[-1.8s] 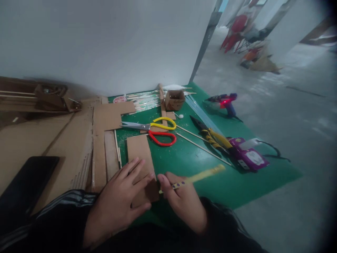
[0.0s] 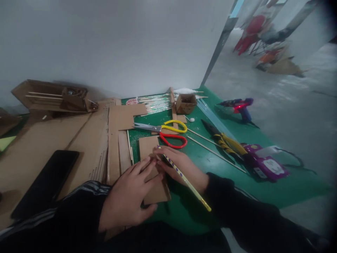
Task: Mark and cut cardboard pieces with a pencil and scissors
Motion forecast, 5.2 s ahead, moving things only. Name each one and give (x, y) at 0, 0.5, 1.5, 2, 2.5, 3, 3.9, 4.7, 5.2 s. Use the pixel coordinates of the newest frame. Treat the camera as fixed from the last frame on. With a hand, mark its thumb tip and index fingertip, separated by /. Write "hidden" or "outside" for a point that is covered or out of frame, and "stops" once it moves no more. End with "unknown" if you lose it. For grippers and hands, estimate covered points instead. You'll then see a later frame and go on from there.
yellow patterned pencil: (185, 181) (184, 181) (186, 181) (197, 150) (190, 151) (186, 155) (186, 158) (188, 145) (180, 136)
right hand: (160, 161)/(153, 154) (160, 160)/(152, 156) (160, 158)/(155, 154) (165, 146)/(172, 158) (163, 151)/(172, 163) (162, 158)/(170, 170) (162, 159)/(170, 172) (162, 141)/(166, 151) (160, 138)/(162, 148)

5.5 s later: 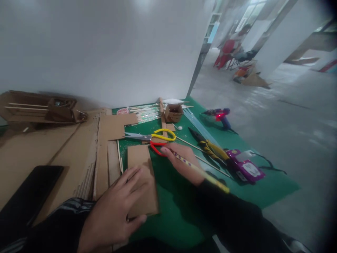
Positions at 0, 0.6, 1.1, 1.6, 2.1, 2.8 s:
yellow patterned pencil: (199, 171) (194, 194) stops
red and yellow scissors: (151, 138) (151, 138) (151, 138) (156, 132) (172, 132) (170, 135)
small cardboard template piece: (144, 198) (124, 185) (121, 186) (124, 186) (120, 188) (112, 196)
left hand: (141, 211)/(150, 182) (140, 163)/(138, 150) (144, 168)/(140, 151) stops
right hand: (163, 148)/(159, 149) (165, 149)/(160, 142) (161, 143)/(157, 136) (160, 139)/(160, 131) (163, 140)/(160, 136) (160, 150)/(155, 139)

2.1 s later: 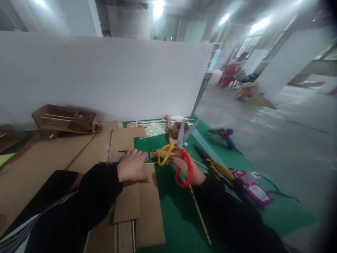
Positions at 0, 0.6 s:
small cardboard template piece: (127, 200) (120, 207)
right hand: (171, 156)/(168, 152) (168, 165)/(164, 154)

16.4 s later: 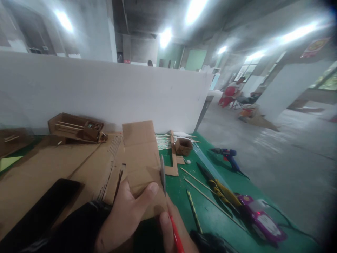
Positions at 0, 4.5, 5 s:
red and yellow scissors: (166, 197) hidden (160, 192)
long rectangular cardboard piece: (143, 167) (137, 179) (136, 178)
left hand: (153, 181)/(150, 171) (148, 168)/(142, 167) (146, 167)/(139, 165)

